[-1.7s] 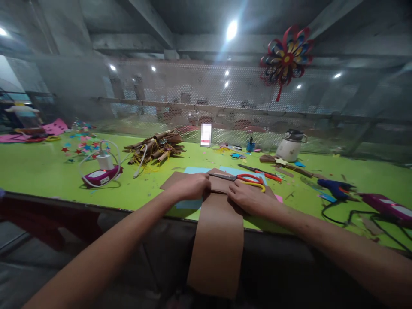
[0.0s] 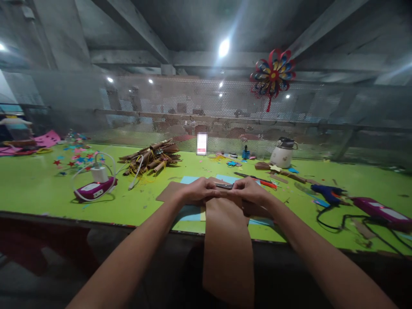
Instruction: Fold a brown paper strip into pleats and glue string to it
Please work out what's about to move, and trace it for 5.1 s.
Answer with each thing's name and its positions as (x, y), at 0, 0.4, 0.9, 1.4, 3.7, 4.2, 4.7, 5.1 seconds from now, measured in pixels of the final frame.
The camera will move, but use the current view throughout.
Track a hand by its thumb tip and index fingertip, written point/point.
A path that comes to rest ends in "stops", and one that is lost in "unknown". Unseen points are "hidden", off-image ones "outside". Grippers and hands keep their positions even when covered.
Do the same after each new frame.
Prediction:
brown paper strip: (228, 245) (222, 229) (216, 240) (210, 255) (220, 254) (220, 253) (225, 253) (218, 240)
left hand: (221, 195)/(210, 199) (218, 186)/(209, 192) (225, 195)/(224, 201) (220, 198)/(217, 199) (210, 199)/(212, 202) (209, 202)/(213, 202) (213, 191)/(207, 197) (219, 195)/(209, 202)
right hand: (229, 193)/(235, 197) (238, 181)/(232, 181) (233, 189)/(228, 190) (220, 197)/(219, 200) unknown

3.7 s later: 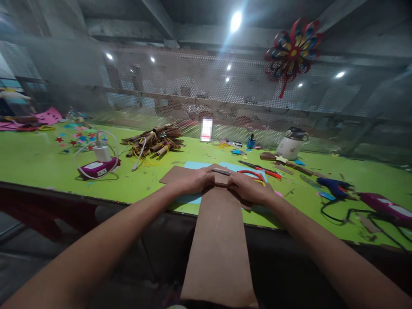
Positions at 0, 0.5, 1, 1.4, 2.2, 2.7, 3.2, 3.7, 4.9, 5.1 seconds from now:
brown paper strip: (220, 236) (220, 235) (225, 235) (219, 223) (223, 219) (223, 215) (226, 214) (228, 218) (221, 209) (221, 207)
left hand: (212, 184)/(214, 188) (212, 187)/(215, 187) (216, 176)/(209, 182) (222, 181)/(212, 187) (224, 183)/(222, 188) (224, 184)/(223, 187) (221, 182)/(222, 184) (221, 181)/(222, 183) (214, 180)/(207, 184) (212, 177)/(208, 181)

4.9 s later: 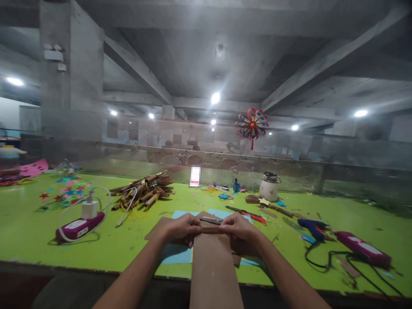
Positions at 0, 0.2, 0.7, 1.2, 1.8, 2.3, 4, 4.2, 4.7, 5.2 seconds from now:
brown paper strip: (214, 268) (213, 264) (227, 258) (214, 264) (209, 271) (216, 299) (217, 301) (222, 303) (218, 300) (220, 305)
left hand: (205, 231)/(199, 236) (203, 228)/(200, 233) (212, 232)/(210, 240) (214, 240)/(212, 247) (212, 231)/(210, 235) (208, 238)/(208, 238) (200, 242)/(204, 243) (210, 230)/(206, 239) (213, 233)/(208, 241) (217, 236)/(219, 239)
right hand: (220, 230)/(225, 236) (224, 216)/(222, 225) (220, 233)/(213, 231) (219, 235)/(218, 235) (214, 238)/(217, 238) (217, 238)/(218, 240) (229, 240)/(225, 241) (228, 236)/(224, 239) (224, 234)/(218, 233) (219, 235)/(222, 241)

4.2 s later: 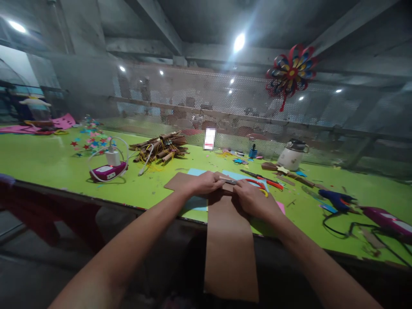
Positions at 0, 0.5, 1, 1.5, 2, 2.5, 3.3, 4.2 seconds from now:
brown paper strip: (230, 241) (226, 239) (228, 243) (232, 243) (234, 242) (233, 238) (233, 228) (218, 238)
left hand: (222, 187)/(218, 194) (226, 189)/(220, 195) (230, 192)/(230, 195) (228, 194)/(227, 196) (227, 190)/(221, 194) (223, 187)/(215, 193) (233, 194)/(227, 199) (225, 195)/(223, 197)
right hand: (239, 193)/(236, 195) (235, 191)/(230, 190) (231, 191)/(234, 197) (230, 192)/(234, 199) (235, 188)/(240, 195) (240, 186)/(241, 192) (241, 198)/(235, 193) (229, 195)/(228, 197)

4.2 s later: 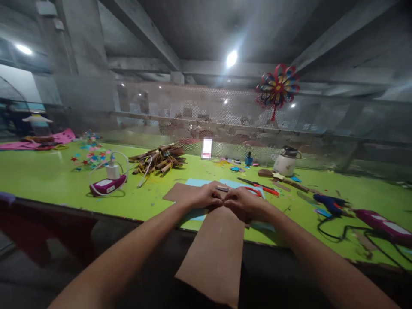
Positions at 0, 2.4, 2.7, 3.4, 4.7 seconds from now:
brown paper strip: (218, 249) (230, 249) (229, 249) (231, 253) (228, 256)
left hand: (223, 204)/(222, 206) (216, 203)/(219, 205) (223, 193)/(221, 202) (224, 202)/(223, 205) (220, 203)/(217, 207)
right hand: (227, 204)/(227, 206) (242, 210)/(238, 209) (238, 201)/(235, 202) (226, 201)/(228, 207) (230, 205)/(233, 209)

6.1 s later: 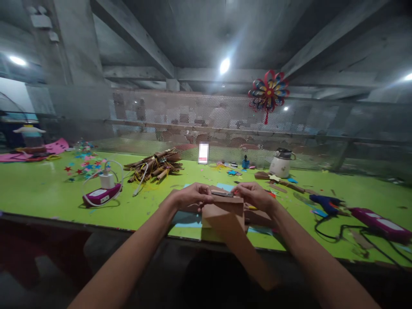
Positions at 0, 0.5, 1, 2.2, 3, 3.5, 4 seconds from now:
brown paper strip: (230, 227) (219, 196) (247, 265) (222, 256) (219, 254) (221, 251) (220, 255)
left hand: (213, 200)/(210, 200) (219, 211)/(217, 212) (211, 188)/(214, 190) (216, 210)/(215, 209) (217, 210)/(214, 210) (207, 210)/(212, 211) (209, 213)/(214, 215)
right hand: (235, 192)/(230, 198) (224, 206)/(219, 204) (252, 258)/(240, 261) (227, 209)/(229, 212) (222, 209)/(222, 210) unknown

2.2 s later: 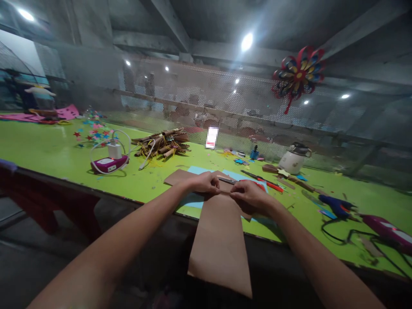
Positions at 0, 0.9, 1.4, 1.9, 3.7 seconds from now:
brown paper strip: (221, 238) (218, 235) (220, 233) (219, 236) (228, 218)
left hand: (220, 194)/(219, 193) (221, 194)/(218, 194) (211, 193)/(215, 195) (212, 196)/(218, 198) (228, 191)/(224, 194)

